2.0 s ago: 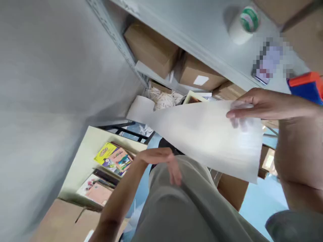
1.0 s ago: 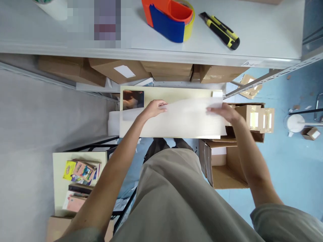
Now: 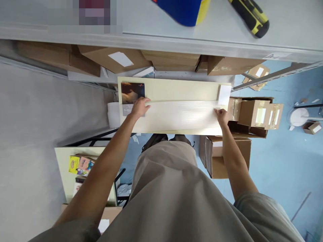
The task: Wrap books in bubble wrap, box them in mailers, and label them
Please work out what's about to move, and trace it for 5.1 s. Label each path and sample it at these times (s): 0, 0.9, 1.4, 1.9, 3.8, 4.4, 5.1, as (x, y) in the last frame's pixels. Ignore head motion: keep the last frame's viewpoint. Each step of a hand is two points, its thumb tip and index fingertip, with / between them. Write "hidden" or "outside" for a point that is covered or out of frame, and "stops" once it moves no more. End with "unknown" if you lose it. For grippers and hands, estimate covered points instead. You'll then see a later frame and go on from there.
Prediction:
translucent white wrapping sheet: (174, 116) (161, 113) (162, 118) (155, 118) (189, 116) (190, 116) (187, 117)
dark-covered book: (133, 97) (121, 96) (117, 85) (188, 114) (190, 114) (189, 117) (182, 119)
left hand: (151, 107)/(151, 102) (128, 97)/(125, 96) (127, 87)/(126, 88) (176, 107)/(174, 109) (185, 117)/(179, 113) (186, 117)/(178, 113) (192, 132)/(192, 127)
right hand: (212, 106)/(215, 112) (140, 116)/(143, 112) (136, 116)/(142, 117) unknown

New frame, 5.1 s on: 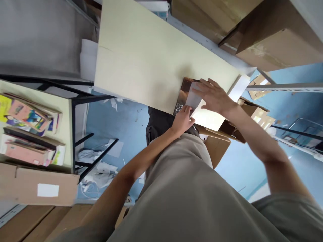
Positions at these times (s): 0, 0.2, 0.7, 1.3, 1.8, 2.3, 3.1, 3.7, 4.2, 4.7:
translucent white wrapping sheet: (193, 99) (185, 100) (166, 90) (167, 93) (159, 82) (162, 59) (189, 86) (189, 86) (189, 86) (187, 85)
dark-covered book: (188, 98) (184, 99) (167, 90) (168, 94) (158, 83) (162, 60) (189, 88) stops
yellow and black utility knife: outside outside outside outside outside outside outside outside (201, 97) (186, 84)
left hand: (190, 118)/(193, 112) (178, 116)/(177, 111) unknown
right hand: (193, 97)/(195, 89) (189, 60)/(192, 70) (156, 70)/(164, 68) (176, 97)/(180, 94) (167, 85)/(173, 84) (170, 58)/(177, 61) (303, 28)/(304, 20) (310, 38)/(316, 25) (199, 101)/(202, 98) (182, 87)/(187, 82)

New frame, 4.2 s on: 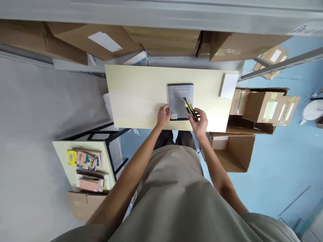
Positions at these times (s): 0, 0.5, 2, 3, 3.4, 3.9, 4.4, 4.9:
translucent white wrapping sheet: (178, 101) (177, 102) (175, 102) (184, 119) (184, 119) (184, 119) (186, 107) (186, 114)
dark-covered book: (181, 101) (181, 101) (181, 101) (181, 101) (181, 101) (181, 101) (183, 104) (184, 108)
yellow and black utility knife: (191, 110) (176, 101) (168, 107) (220, 93) outside outside stops
left hand: (168, 110)/(169, 107) (165, 99)/(168, 94) (161, 98)/(165, 90) (189, 98)/(197, 91) (255, 28)/outside (172, 102)/(174, 98) (178, 112)/(175, 105) (183, 113)/(179, 107)
right hand: (189, 114)/(192, 109) (174, 106)/(177, 99) (170, 113)/(170, 104) (216, 100)/(220, 88) outside (237, 36)/(231, 25) (189, 106)/(193, 105) (184, 107)/(189, 107)

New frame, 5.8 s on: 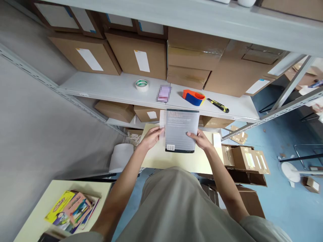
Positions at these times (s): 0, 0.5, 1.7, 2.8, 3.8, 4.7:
translucent white wrapping sheet: (180, 131) (180, 128) (179, 133) (180, 132) (170, 135) (152, 135)
dark-covered book: (181, 131) (181, 129) (177, 135) (177, 134) (170, 136) (153, 135)
left hand: (165, 129)/(165, 128) (163, 125)/(164, 126) (179, 137)/(180, 134) (174, 132)/(171, 130) (165, 139)/(164, 136) (148, 139)/(148, 135)
right hand: (188, 133)/(185, 131) (187, 130)/(185, 129) (177, 134)/(176, 130) (190, 129)/(185, 134) (180, 135)/(181, 133) unknown

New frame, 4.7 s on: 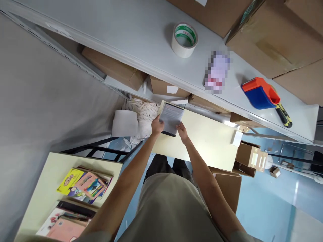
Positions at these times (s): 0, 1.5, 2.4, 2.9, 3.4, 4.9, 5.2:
brown cardboard mailer box with white label: hidden outside outside hidden (160, 227) (223, 154) (223, 151)
left hand: (163, 122)/(164, 117) outside outside unknown

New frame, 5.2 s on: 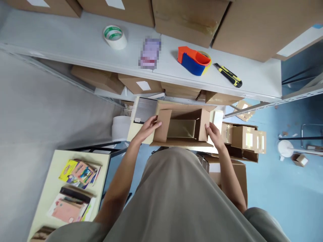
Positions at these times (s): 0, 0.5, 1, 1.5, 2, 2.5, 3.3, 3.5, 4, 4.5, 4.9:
brown cardboard mailer box with white label: (182, 125) (185, 122) (187, 122) (185, 118) (185, 119) (186, 120) (185, 121) (185, 124) stops
orange and blue tape dispenser: (194, 61) (194, 61) (194, 61) (194, 61) (194, 61) (194, 61) (194, 61) (194, 61) (190, 60) (176, 94) (172, 109)
left hand: (161, 123)/(161, 117) (159, 121)/(157, 116) (166, 134)/(163, 116) (164, 127)/(162, 115) (168, 121)/(161, 96) (165, 116)/(165, 114) (164, 112)/(164, 112) (170, 93)/(172, 92) (177, 82)/(180, 77) (171, 111)/(171, 111) (151, 110)/(148, 96)
right hand: (206, 125)/(203, 122) (219, 125)/(213, 120) (214, 141)/(208, 125) (212, 130)/(209, 124) (209, 125)/(220, 109) (209, 124)/(207, 118) (210, 123)/(208, 117) (206, 100)/(207, 89) (187, 71)/(192, 65) (170, 105)/(170, 98) (171, 119)/(176, 111)

